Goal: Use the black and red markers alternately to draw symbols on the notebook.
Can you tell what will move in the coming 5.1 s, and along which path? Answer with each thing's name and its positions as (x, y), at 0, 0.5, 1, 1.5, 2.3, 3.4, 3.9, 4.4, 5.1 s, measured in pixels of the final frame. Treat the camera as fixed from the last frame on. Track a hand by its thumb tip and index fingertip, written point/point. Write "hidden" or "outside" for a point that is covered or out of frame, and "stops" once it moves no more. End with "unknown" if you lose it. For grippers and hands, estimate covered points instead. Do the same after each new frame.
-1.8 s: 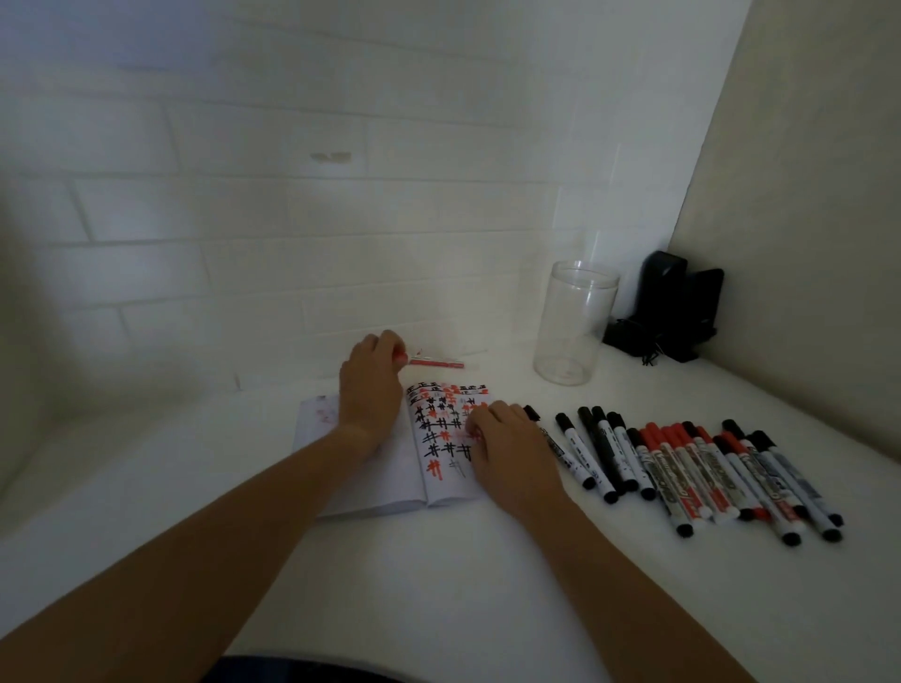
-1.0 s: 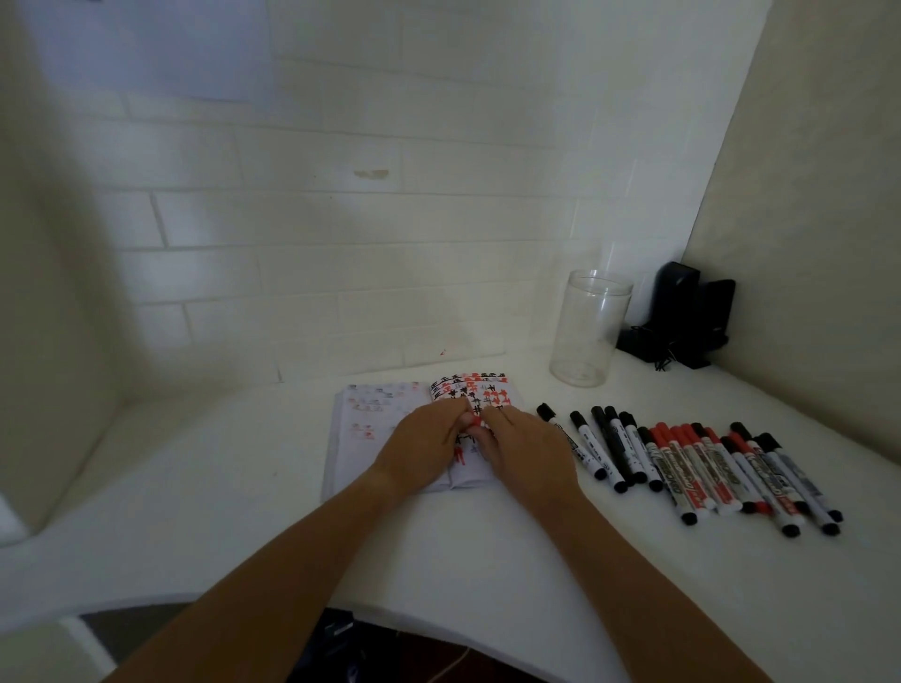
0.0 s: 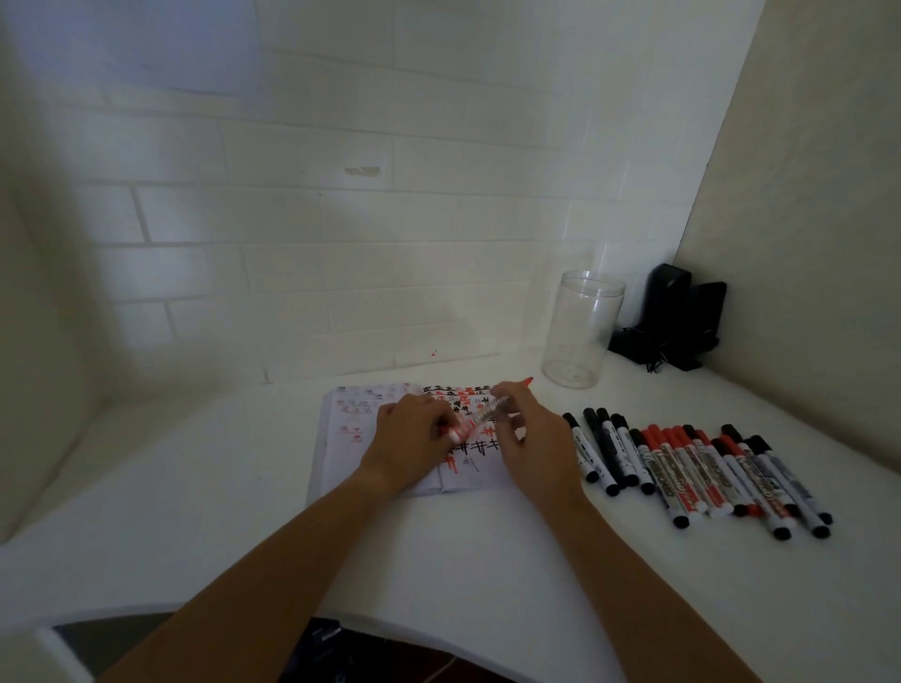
red marker: (494, 407) (523, 416) (524, 419) (529, 419) (528, 422) (508, 417) (468, 423) (500, 441) (556, 430)
bunch of black markers: (602, 449) (602, 449) (602, 449) (602, 449) (602, 449) (602, 449) (602, 449) (602, 449) (600, 424)
left hand: (465, 428)/(453, 428) (467, 428)/(458, 427) (467, 428)/(455, 425) (467, 429)/(456, 427) (467, 428)/(459, 425) (461, 418)/(471, 407) (445, 421)/(471, 397) (450, 433)/(468, 416) (457, 423)/(472, 439)
right hand: (500, 413)/(492, 392) (497, 419)/(501, 431) (500, 427)/(511, 445) (504, 427)/(521, 444) (506, 426)/(523, 446) (512, 409)/(504, 407) (483, 436)/(473, 426) (477, 426)/(507, 447) (550, 432)/(576, 420)

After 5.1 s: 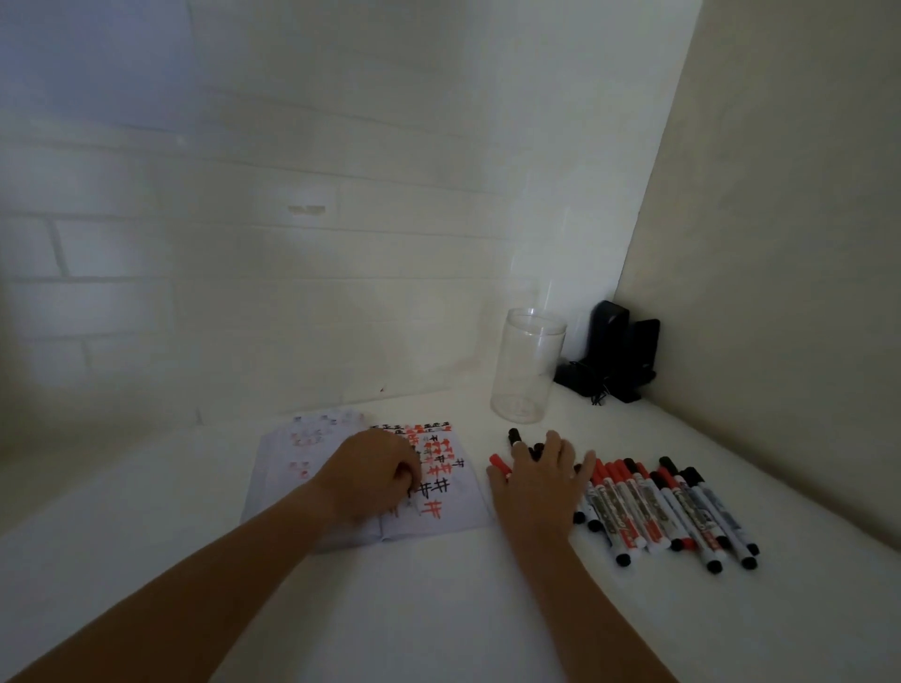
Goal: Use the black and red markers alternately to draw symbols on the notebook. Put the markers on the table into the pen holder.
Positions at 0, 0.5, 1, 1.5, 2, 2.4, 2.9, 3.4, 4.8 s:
red marker: (503, 468) (507, 472) hidden hidden hidden hidden hidden hidden (551, 299)
clear plastic jar pen holder: (528, 366) (528, 366) (528, 366) (531, 362) (475, 362) (465, 375) (470, 385) (481, 400) (488, 402)
bunch of black markers: (542, 462) (534, 457) (522, 444) (520, 441) (509, 450) (508, 450) (528, 458) (550, 485) (564, 245)
left hand: (401, 465)/(417, 481) (449, 443)/(447, 453) (486, 409)/(484, 409) (555, 387)/(494, 331) (494, 380)/(449, 331) (487, 395)/(436, 344) (488, 407)/(440, 349) (501, 422)/(449, 363) (506, 430)/(458, 371)
right hand: (496, 469)/(521, 456) (496, 471)/(545, 479) (505, 432)/(523, 438) (488, 490)/(511, 468) (495, 443)/(498, 434) (504, 450)/(511, 427) (512, 451)/(529, 441) (515, 470)/(558, 469) (540, 281)/(556, 268)

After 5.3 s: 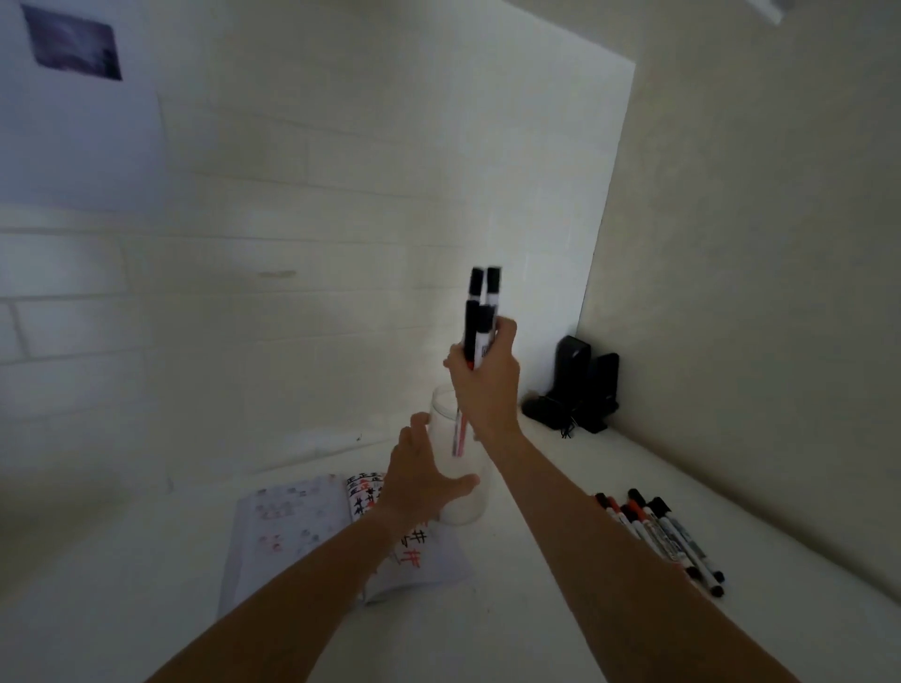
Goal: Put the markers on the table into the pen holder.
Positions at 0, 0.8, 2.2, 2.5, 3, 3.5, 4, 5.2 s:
red marker: (462, 420) (458, 396) hidden hidden (475, 444) (475, 444) (475, 444) hidden
clear plastic jar pen holder: (460, 453) (460, 453) (460, 452) (460, 452) (464, 450) (469, 455) (472, 455) (487, 465)
bunch of black markers: (480, 324) (500, 305) (468, 437) (464, 454) (496, 496) stops
bunch of mostly red markers: (598, 539) (598, 539) (598, 539) (598, 539) (598, 539) (576, 530) (564, 520) (593, 314)
left hand: (481, 481)/(436, 425) (478, 480)/(435, 427) (477, 481)/(438, 429) (477, 479)/(437, 429) (483, 498)/(422, 437) (511, 512)/(433, 464) (500, 499)/(439, 456) (516, 453)/(464, 393)
right hand: (459, 348)/(477, 332) (474, 315)/(478, 322) (463, 390)/(465, 400) (463, 391)/(467, 401) (515, 428)/(519, 422) (544, 528)/(575, 509) (543, 529)/(568, 517) (562, 310)/(568, 308)

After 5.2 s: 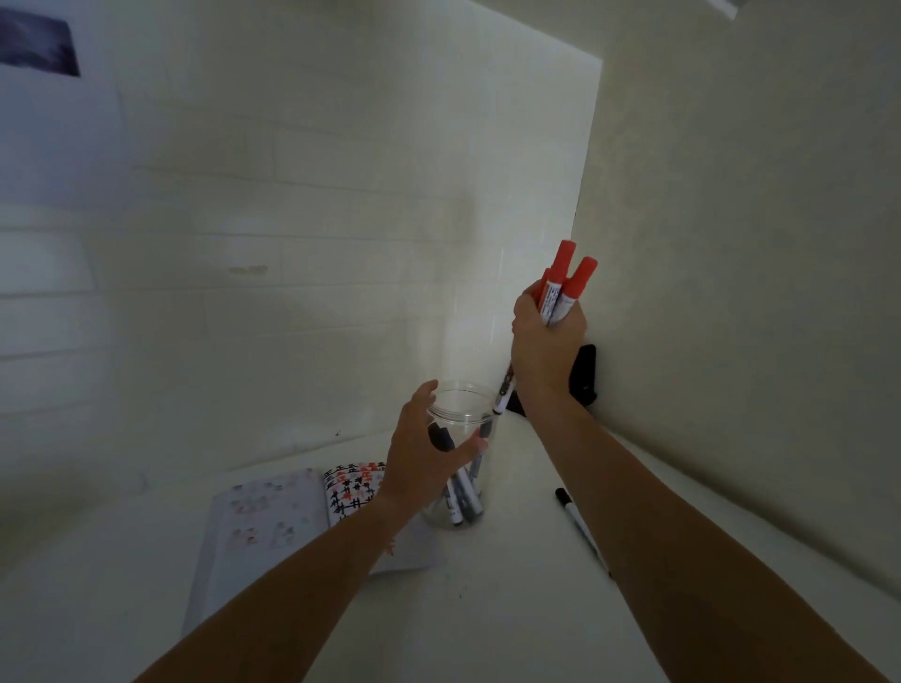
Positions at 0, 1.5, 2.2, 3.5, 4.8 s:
clear plastic jar pen holder: (459, 453) (460, 456) (509, 475) stops
bunch of mostly red markers: (552, 300) (510, 467) (510, 467) (510, 467) hidden
bunch of red and black markers: (622, 519) (622, 519) (591, 508) (524, 368) (511, 455)
left hand: (486, 440)/(437, 384) (493, 442)/(443, 387) (535, 464)/(485, 401) (540, 470)/(491, 405) (538, 474)/(486, 401)
right hand: (526, 298)/(531, 296) (493, 388)/(499, 386) (564, 522)/(591, 493) (493, 383)/(496, 377) (511, 414)/(521, 439)

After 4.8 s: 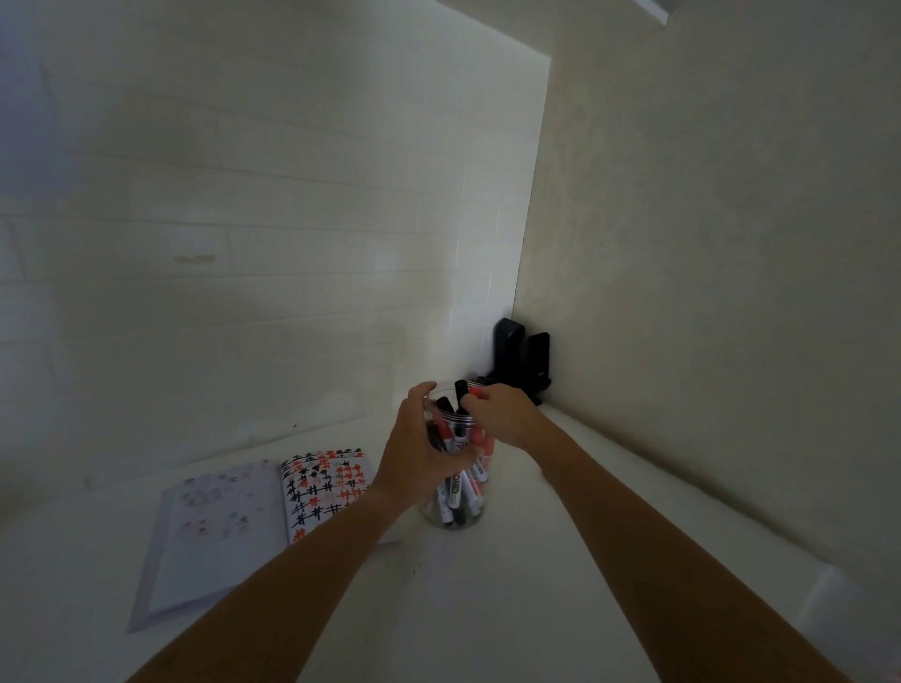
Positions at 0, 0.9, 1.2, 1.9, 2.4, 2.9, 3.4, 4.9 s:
clear plastic jar pen holder: (458, 456) (489, 456) (486, 457) (460, 461) stops
bunch of red and black markers: (463, 437) (491, 452) (491, 452) hidden hidden hidden hidden hidden
pair of black markers: hidden (580, 483) (568, 483) (482, 360) (452, 405) (466, 412) (460, 430) hidden
left hand: (486, 452)/(439, 385) (518, 469)/(458, 391) (515, 468)/(457, 388) (496, 474)/(437, 386) (492, 477)/(445, 393) (482, 463)/(455, 393) (480, 458)/(451, 394) (471, 457)/(453, 434)
right hand: (463, 398)/(473, 422) (580, 490)/(582, 472) (568, 480)/(576, 484) (468, 356)/(474, 359) (455, 392)/(459, 406) (469, 397)/(466, 380) (469, 391)/(456, 388) (472, 416)/(483, 385)

